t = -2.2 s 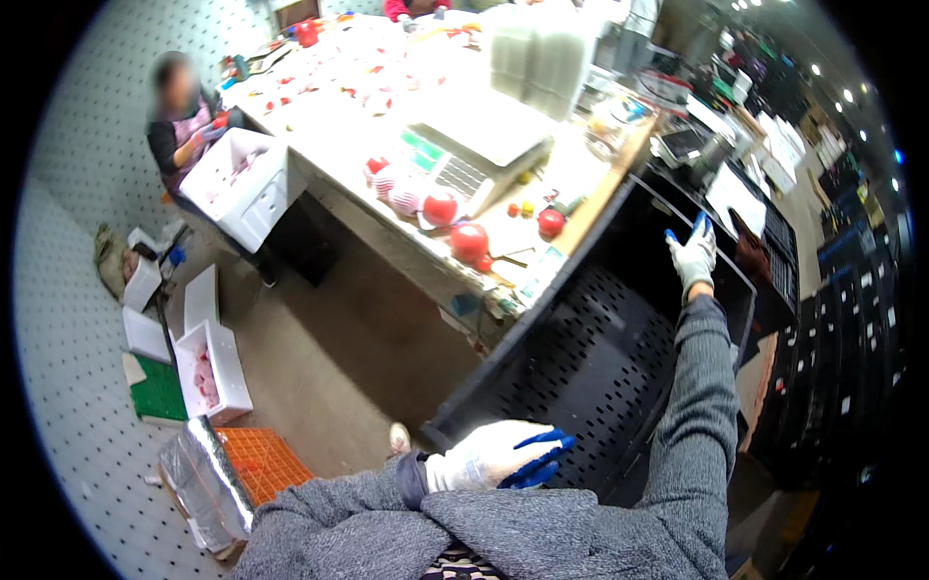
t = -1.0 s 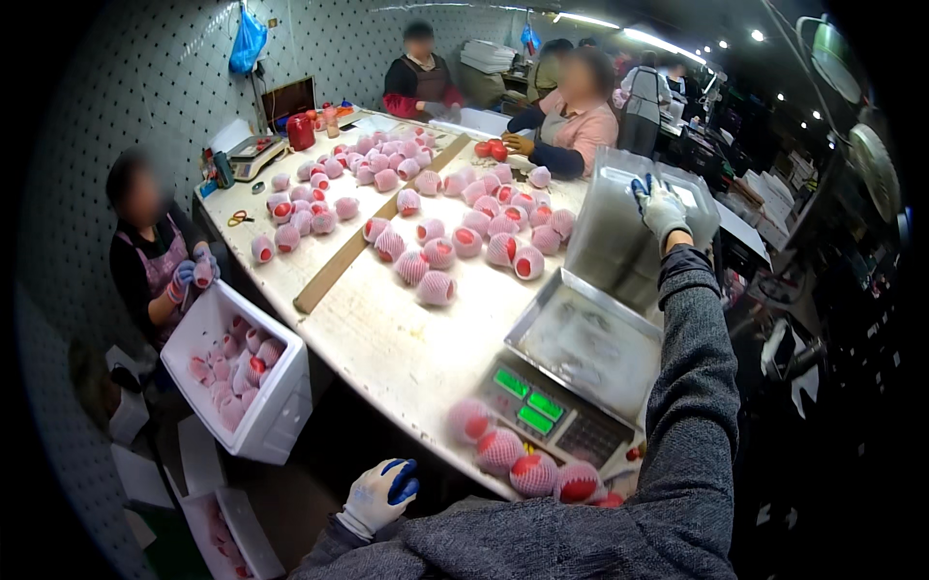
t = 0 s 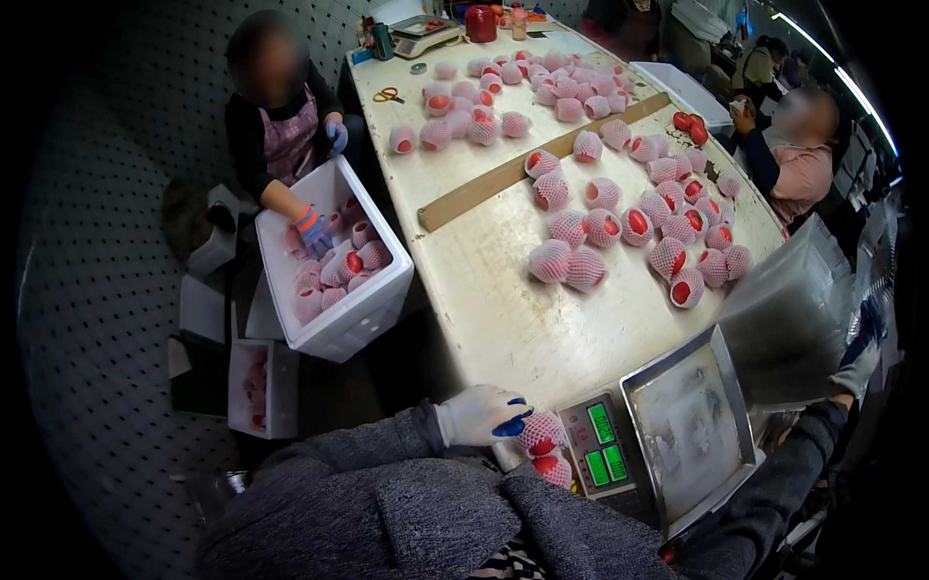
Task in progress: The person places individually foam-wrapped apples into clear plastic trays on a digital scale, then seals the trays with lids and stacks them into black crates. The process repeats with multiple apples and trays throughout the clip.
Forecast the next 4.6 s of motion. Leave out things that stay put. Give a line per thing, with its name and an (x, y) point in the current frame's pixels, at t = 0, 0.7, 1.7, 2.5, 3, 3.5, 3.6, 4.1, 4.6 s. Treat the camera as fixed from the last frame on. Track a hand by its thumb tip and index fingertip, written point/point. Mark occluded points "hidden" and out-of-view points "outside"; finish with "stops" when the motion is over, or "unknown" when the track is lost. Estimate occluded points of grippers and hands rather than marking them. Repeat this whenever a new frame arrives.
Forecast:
clear plastic clamshell tray: (868, 297) (687, 404) (693, 431) stops
red fruit in foam net: (436, 135) (436, 135) (555, 249) (673, 409) (684, 419) stops
red fruit in foam net: (402, 139) (402, 139) hidden (514, 219) (513, 325) (496, 377) (489, 382) (506, 399) (713, 394)
left hand: (518, 428)/(529, 409) (446, 188)/(432, 149) (447, 127)/(436, 106) (499, 194)/(523, 202) (508, 305)/(531, 305) (500, 377)/(521, 368) (500, 360)/(513, 376) (510, 385)/(533, 374) (517, 355)/(539, 336)
right hand: (869, 325)/(867, 308) (661, 384)/(692, 373) (589, 248)/(574, 235) (692, 417)/(696, 409) (531, 390)/(564, 373) (500, 399)/(525, 378) (502, 408)/(531, 395) (497, 410)/(543, 383) (706, 405)/(736, 374)

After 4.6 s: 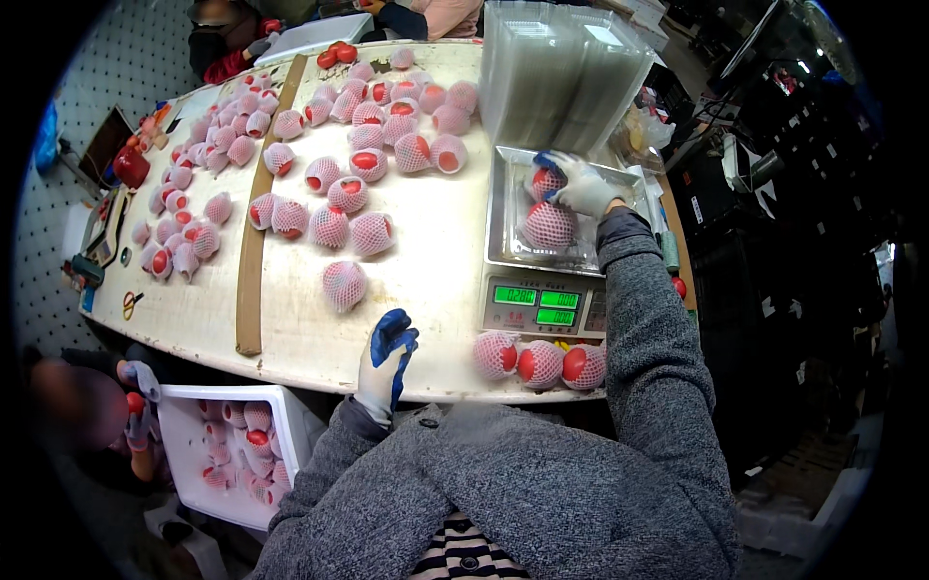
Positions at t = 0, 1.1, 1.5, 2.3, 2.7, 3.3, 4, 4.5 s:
clear plastic clamshell tray: (566, 217) (548, 210) (553, 204) (553, 204) (553, 204) (575, 243) (778, 304) (740, 316)
clear plastic clamshell tray: hidden hidden hidden hidden hidden (586, 31) (586, 31) (558, 28)
red fruit in foam net: (549, 226) (549, 226) (549, 226) (549, 226) (549, 226) (600, 252) (779, 324) (739, 326)
red fruit in foam net: (546, 184) (542, 182) (542, 182) (542, 182) (542, 182) (547, 220) (775, 288) (739, 303)
left hand: (407, 345)/(399, 315) (506, 161)/(508, 168) (472, 153)/(479, 152) (420, 360)/(421, 351) (428, 337)/(434, 320) (514, 215)/(543, 220) (594, 75)/(581, 18) (511, 46)/(504, 42)
right hand: (552, 195)/(542, 155) (529, 251)/(509, 264) (558, 284)/(534, 296) (578, 275)/(554, 270) (573, 252)/(555, 258) (617, 310)/(604, 302) (774, 332)/(778, 319) (749, 329)/(752, 335)

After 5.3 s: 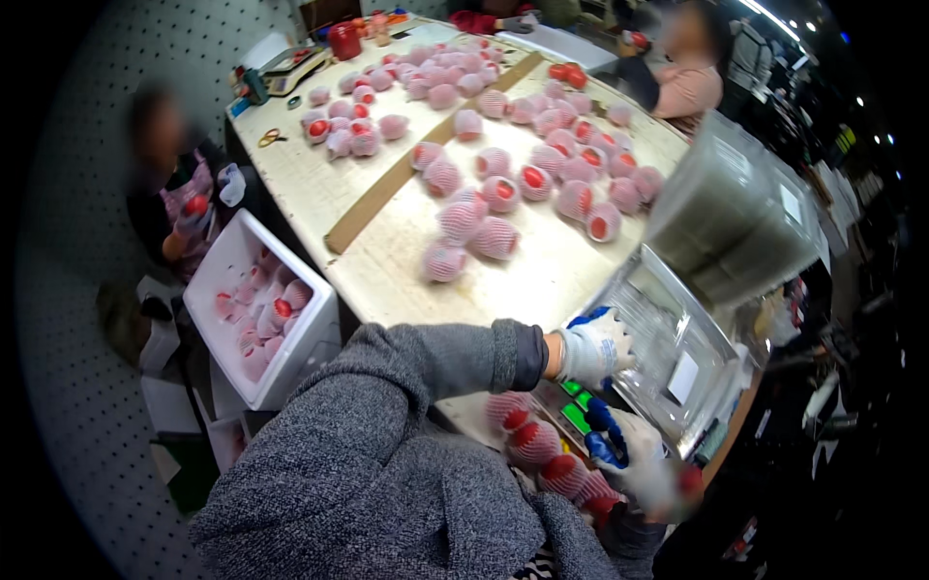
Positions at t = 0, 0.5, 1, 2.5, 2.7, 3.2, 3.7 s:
red fruit in foam net: (364, 142) (364, 142) (377, 140) (393, 209) (408, 216) (404, 310) (529, 342)
red fruit in foam net: (340, 142) (340, 142) (340, 142) (370, 118) (405, 171) (415, 265) (569, 294)
red fruit in foam net: hidden (337, 120) (337, 120) (337, 120) (337, 120) (321, 135) (463, 220)
left hand: (605, 372)/(619, 359) (393, 210)/(385, 170) (391, 155)/(378, 128) (381, 133)/(387, 119) (390, 151)/(407, 125) (342, 136)/(333, 127) (464, 195)/(494, 206)
right hand: (593, 451)/(605, 411) (424, 297)/(427, 267) (388, 212)/(394, 200) (409, 179)/(398, 188) (429, 185)/(409, 188) (445, 272)/(410, 281) (592, 327)/(565, 298)

